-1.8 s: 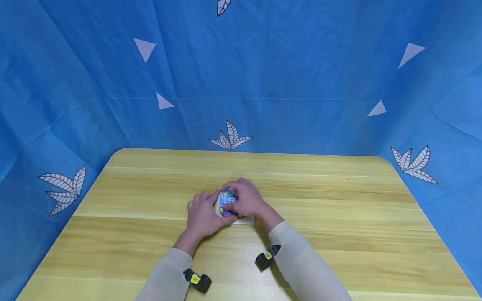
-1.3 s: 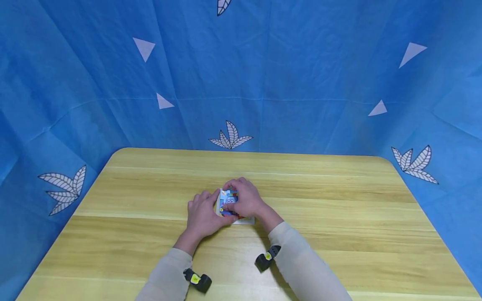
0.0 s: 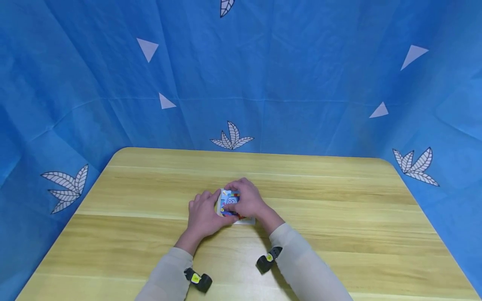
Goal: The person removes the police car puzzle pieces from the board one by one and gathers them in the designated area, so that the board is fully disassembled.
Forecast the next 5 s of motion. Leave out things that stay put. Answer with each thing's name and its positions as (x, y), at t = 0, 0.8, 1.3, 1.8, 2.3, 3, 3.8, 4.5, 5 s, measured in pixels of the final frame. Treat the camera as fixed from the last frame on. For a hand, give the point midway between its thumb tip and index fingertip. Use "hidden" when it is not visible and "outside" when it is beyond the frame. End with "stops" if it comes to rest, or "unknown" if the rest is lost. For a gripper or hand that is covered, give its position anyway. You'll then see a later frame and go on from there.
light blue corner puzzle piece with yellow mark: (227, 197) (226, 195) (226, 196) (228, 199) (230, 197) (230, 196) (252, 190) (269, 185) (269, 184)
right hand: (226, 197) (229, 196) (231, 195) (231, 195) (233, 194) (236, 195) (257, 190) (273, 185) (272, 184)

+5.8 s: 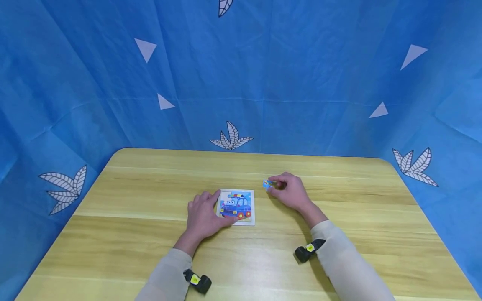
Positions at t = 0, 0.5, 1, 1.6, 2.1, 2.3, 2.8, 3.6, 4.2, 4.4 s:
right hand: (269, 184) (260, 187) (246, 191) (232, 194) (231, 195) (231, 197) stops

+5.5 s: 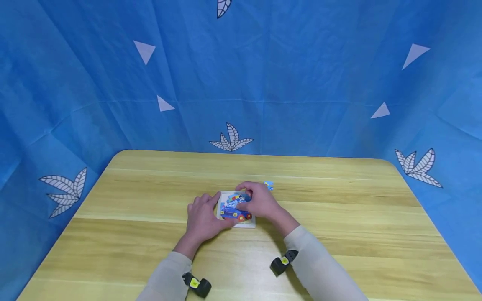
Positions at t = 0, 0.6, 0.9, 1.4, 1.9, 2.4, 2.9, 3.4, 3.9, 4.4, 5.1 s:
puzzle piece with police siren lights: (236, 198) (236, 199) (236, 200) (235, 201) (238, 202) (246, 204) (256, 206) (268, 203) (280, 197) (283, 191) (283, 186)
right hand: (237, 198) (239, 200) (238, 201) (239, 201) (242, 202) (251, 205) (260, 206) (273, 203) (284, 198) (287, 191) (288, 186)

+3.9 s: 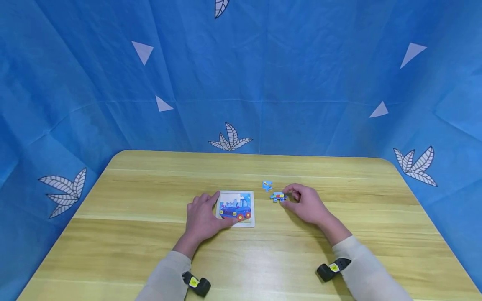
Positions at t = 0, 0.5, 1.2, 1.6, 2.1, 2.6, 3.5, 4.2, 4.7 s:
puzzle piece with police siren lights: (279, 196) (282, 190) (282, 185) stops
right hand: (283, 197) (286, 190) (287, 186) (287, 186) (287, 186) (284, 190) (266, 199) (252, 198) (249, 198)

